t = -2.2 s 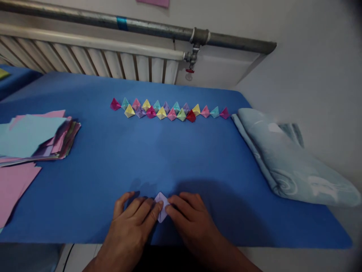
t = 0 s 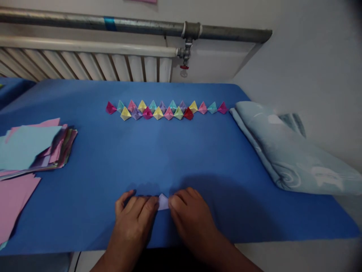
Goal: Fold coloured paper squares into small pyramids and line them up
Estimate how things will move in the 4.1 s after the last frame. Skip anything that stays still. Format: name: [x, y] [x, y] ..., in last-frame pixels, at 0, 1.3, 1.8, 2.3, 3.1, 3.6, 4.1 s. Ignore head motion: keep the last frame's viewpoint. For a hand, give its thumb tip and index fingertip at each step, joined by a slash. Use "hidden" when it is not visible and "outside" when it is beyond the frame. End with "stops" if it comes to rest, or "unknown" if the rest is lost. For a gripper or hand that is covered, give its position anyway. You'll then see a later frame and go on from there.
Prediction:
lavender folded paper: [163, 202] [159, 207] [159, 207] [164, 207] [172, 206] [172, 205] [159, 200]
left hand: [153, 205]/[159, 199] [143, 222]/[158, 211] [138, 222]/[155, 210] [144, 224]/[160, 208] [167, 207]/[167, 207] [164, 205]/[168, 203] [152, 201]/[158, 203]
right hand: [174, 202]/[173, 211] [161, 233]/[156, 213] [162, 229]/[154, 215] [166, 229]/[159, 214] [187, 225]/[178, 211] [194, 225]/[182, 212] [191, 237]/[180, 229]

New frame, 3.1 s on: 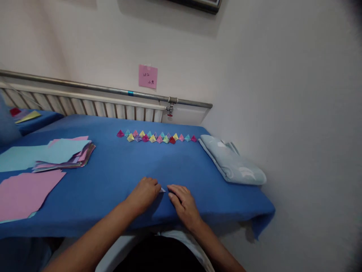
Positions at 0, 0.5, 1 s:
lavender folded paper: [162, 190] [162, 189] [154, 181]
left hand: [158, 189]/[158, 192] [156, 189]/[159, 189] [150, 180]/[153, 185]

